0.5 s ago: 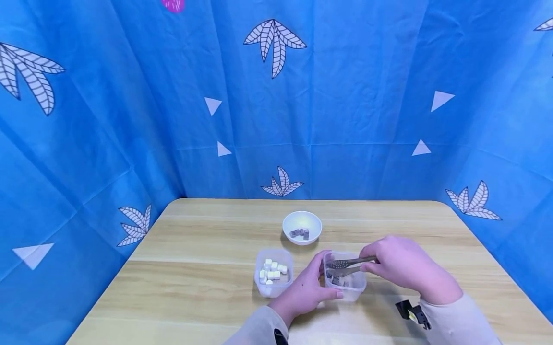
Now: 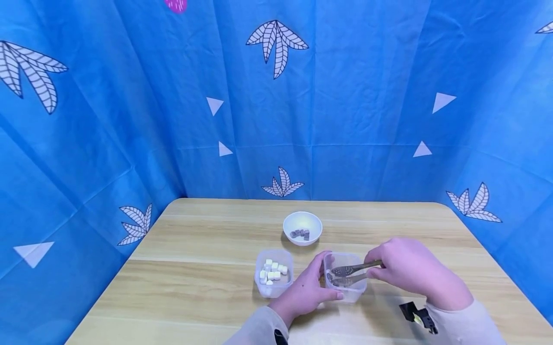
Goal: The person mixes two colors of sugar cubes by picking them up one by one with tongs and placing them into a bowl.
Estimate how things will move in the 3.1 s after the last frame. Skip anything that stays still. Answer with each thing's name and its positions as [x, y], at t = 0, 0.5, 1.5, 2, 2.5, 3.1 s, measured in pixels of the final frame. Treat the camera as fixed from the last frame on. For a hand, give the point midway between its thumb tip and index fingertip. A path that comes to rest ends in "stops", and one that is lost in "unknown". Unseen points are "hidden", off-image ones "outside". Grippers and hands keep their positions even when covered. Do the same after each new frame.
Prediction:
metal tongs: [355, 272] [355, 264] [353, 268] [354, 270] [352, 268] [350, 231]
right hand: [361, 273] [361, 270] [363, 270] [361, 271] [362, 267] [361, 237]

